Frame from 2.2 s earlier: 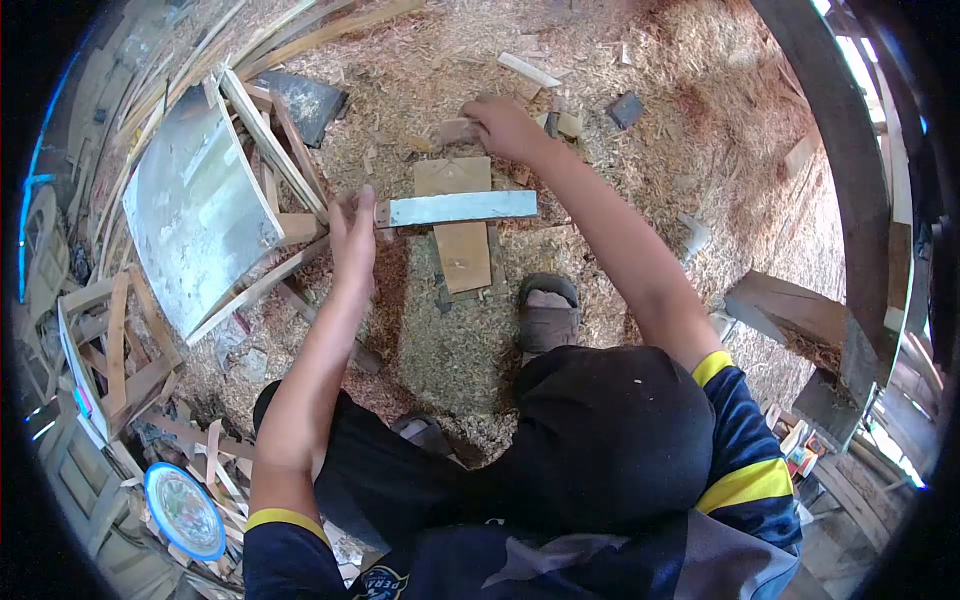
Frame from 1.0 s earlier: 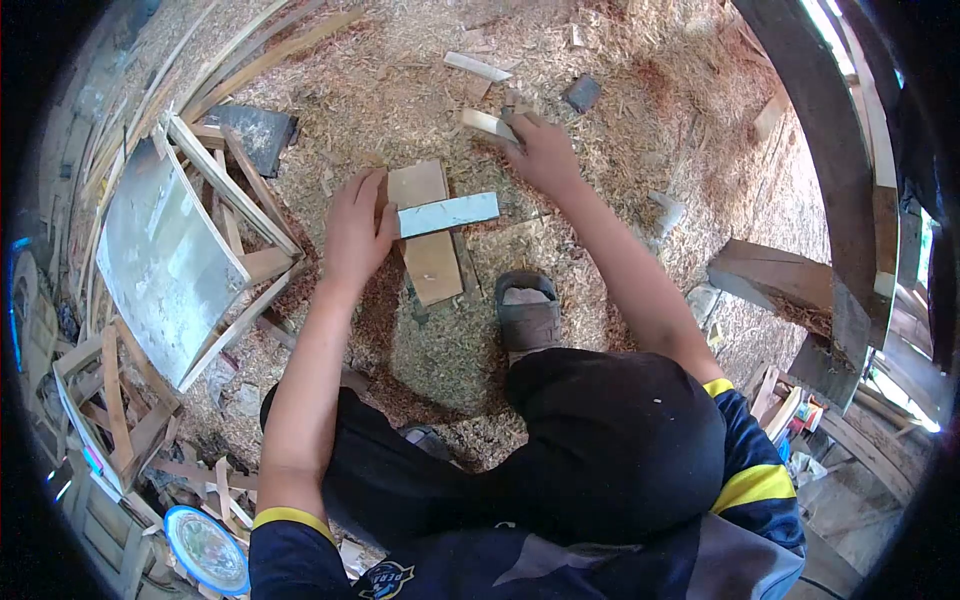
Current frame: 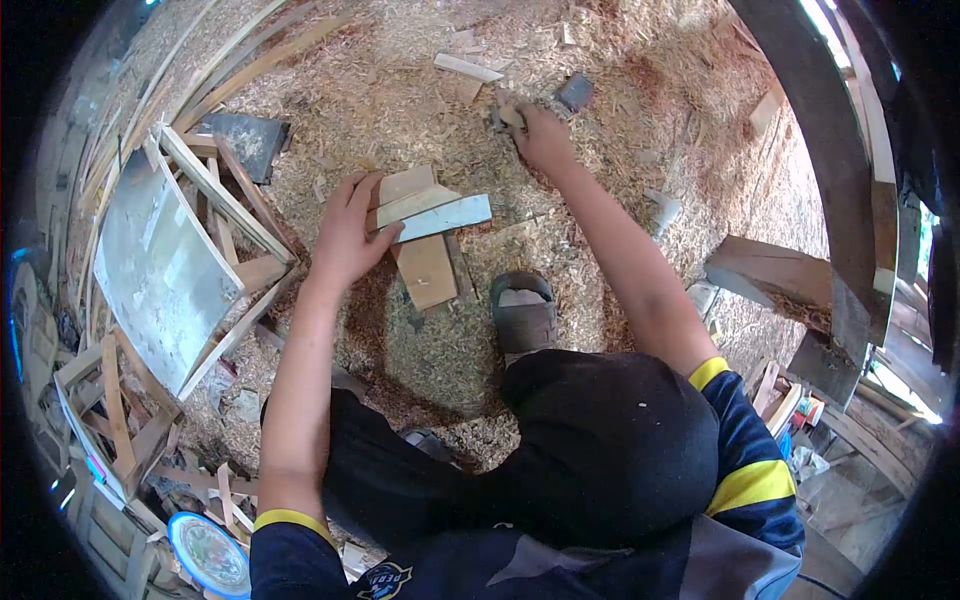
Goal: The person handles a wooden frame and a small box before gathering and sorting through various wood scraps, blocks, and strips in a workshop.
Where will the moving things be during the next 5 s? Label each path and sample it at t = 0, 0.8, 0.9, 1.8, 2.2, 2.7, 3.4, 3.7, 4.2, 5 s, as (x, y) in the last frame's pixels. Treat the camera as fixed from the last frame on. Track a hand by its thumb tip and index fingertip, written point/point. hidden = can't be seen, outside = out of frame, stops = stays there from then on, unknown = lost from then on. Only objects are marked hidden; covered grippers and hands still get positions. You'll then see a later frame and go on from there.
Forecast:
flat tan wood offcut: (405, 183) (398, 188) (397, 187) (394, 193) (380, 184) (352, 203) (369, 391) (304, 556) hidden hidden
pointed pale wood strip: (413, 206) (410, 195) (411, 195) (409, 202) (391, 159) (337, 175) (319, 398) (274, 579) hidden hidden
small tan wood block: (511, 114) (463, 81) (461, 81) (509, 94) (516, 128) (470, 111) (406, 402) (303, 580) hidden hidden
short white wood strip: (468, 67) (456, 62) (453, 62) (530, 74) (527, 104) (499, 83) (404, 332) (265, 551) hidden hidden
left hand: (391, 223)/(377, 172) (383, 204)/(374, 192) (383, 202)/(372, 192) (386, 215)/(373, 188) (369, 182)/(364, 172) (327, 202)/(334, 196) (327, 437)/(338, 410) outside/(289, 577) unknown
right hand: (521, 129)/(522, 110) (456, 91)/(470, 54) (456, 92)/(469, 50) (496, 102)/(524, 86) (501, 132)/(528, 117) (468, 95)/(475, 97) (401, 354)/(421, 333) (260, 565)/(288, 542) unknown

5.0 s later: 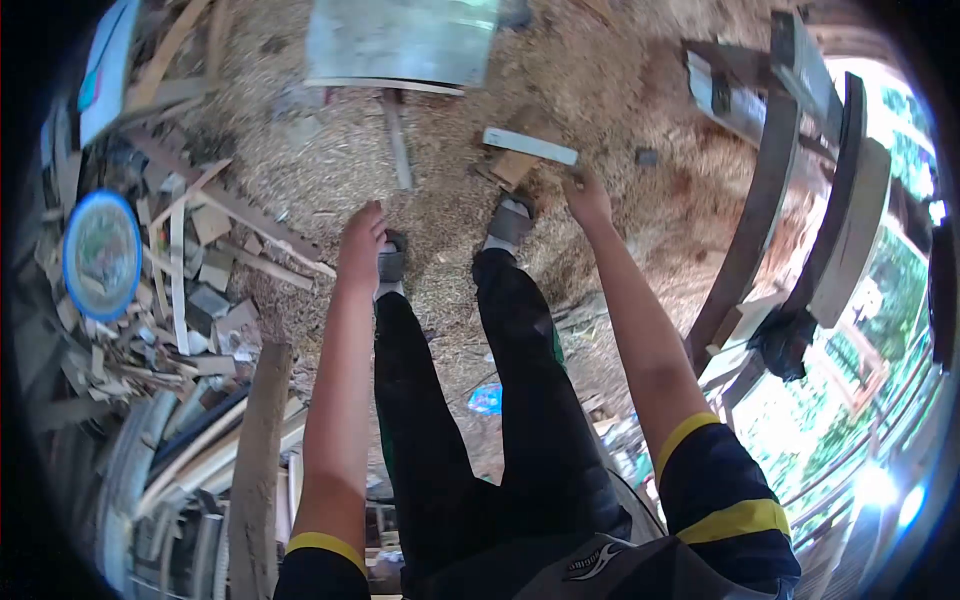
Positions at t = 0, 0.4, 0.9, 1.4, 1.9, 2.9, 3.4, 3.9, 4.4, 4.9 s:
pale blue painted wood strip: (530, 145) (520, 148) (564, 170) (564, 172) (561, 295) outside outside outside outside outside
tan tapered wood block: (513, 167) (513, 167) (522, 161) (519, 137) (358, 376) outside outside outside outside (347, 599)
wide weathered wood board: hidden (537, 126) (544, 130) (550, 156) (424, 402) outside outside outside outside outside
left hand: (370, 204)/(378, 204) (497, 122)/(487, 120) (541, 147)/(517, 135) (549, 168)/(514, 141) (330, 424)/(303, 354) outside outside outside outside outside
right hand: (564, 181)/(577, 172) (554, 158)/(558, 136) (566, 202)/(580, 196) (566, 201)/(575, 200) (578, 418)/(596, 373) outside outside outside outside outside

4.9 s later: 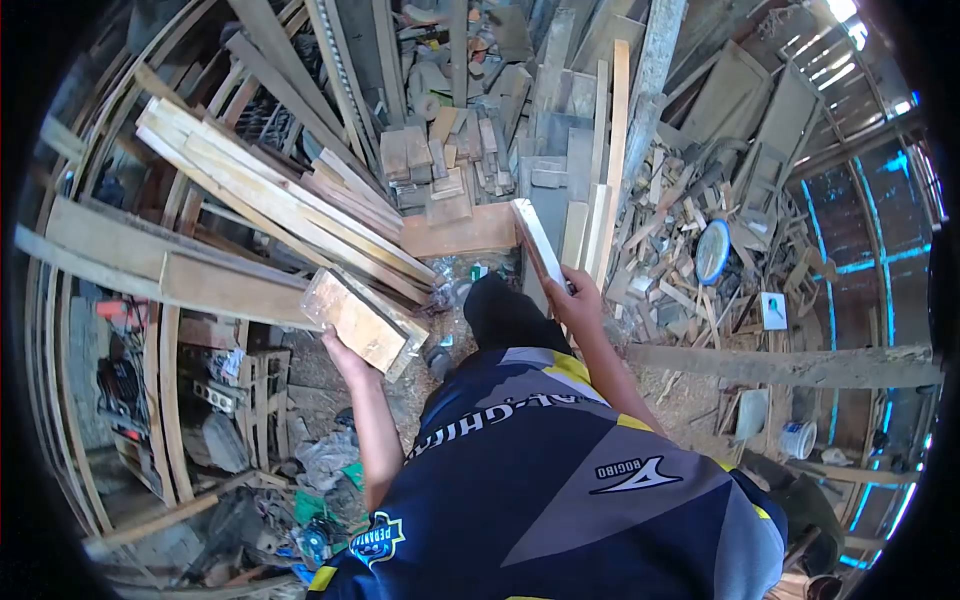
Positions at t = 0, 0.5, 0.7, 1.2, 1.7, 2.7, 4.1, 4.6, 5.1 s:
pale blue painted wood strip: (540, 250) (500, 183) (498, 157) (455, 146) stops
tan tapered wood block: (357, 325) (353, 241) (360, 198) (381, 166) (403, 129) (425, 96) (389, 139) stops
wide weathered wood board: (390, 312) (385, 236) (394, 193) (414, 170) (429, 131) (397, 111) (440, 263) (407, 227) (409, 148)
left hand: (326, 328)/(345, 305) (330, 244)/(344, 233) (336, 201)/(348, 197) (360, 170)/(367, 172) (375, 124)/(386, 131) (398, 115)/(401, 130) (418, 272)/(422, 291) (390, 234)/(392, 244) (387, 156)/(387, 159)
right hand: (547, 282)/(556, 272) (519, 159)/(529, 156) (518, 121)/(526, 121) (493, 100)/(504, 98) (477, 99)/(472, 94) (441, 113)/(434, 112) (386, 157)/(399, 149) (398, 170)/(401, 171) (422, 147)/(424, 155)

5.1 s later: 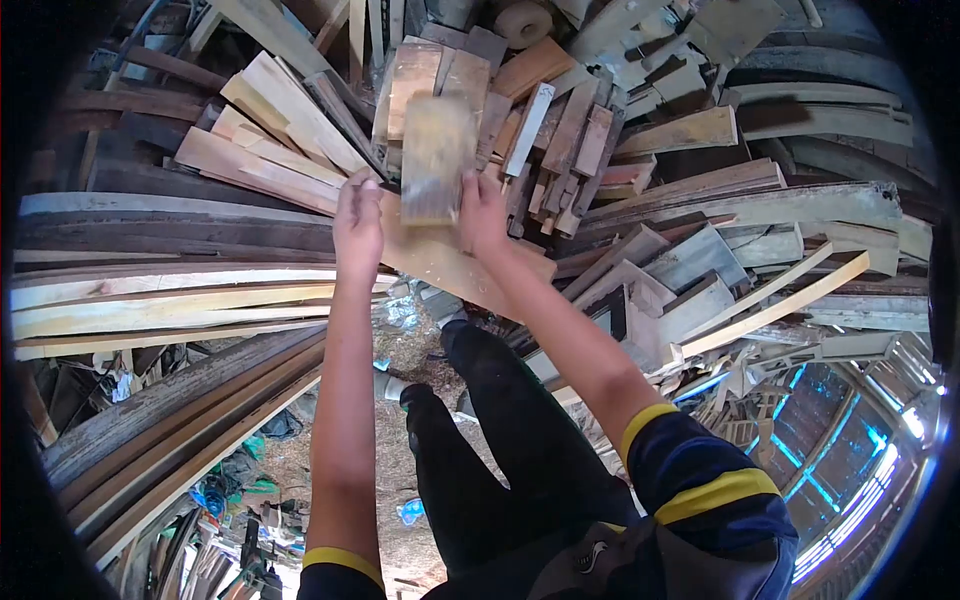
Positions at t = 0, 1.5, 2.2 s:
wide weathered wood board: (437, 159) (432, 135) (432, 135)
left hand: (369, 183)/(370, 172) (371, 336)/(391, 330) (359, 359)/(377, 353)
right hand: (469, 173)/(465, 178) (469, 242)/(480, 236) (445, 286)/(438, 264)

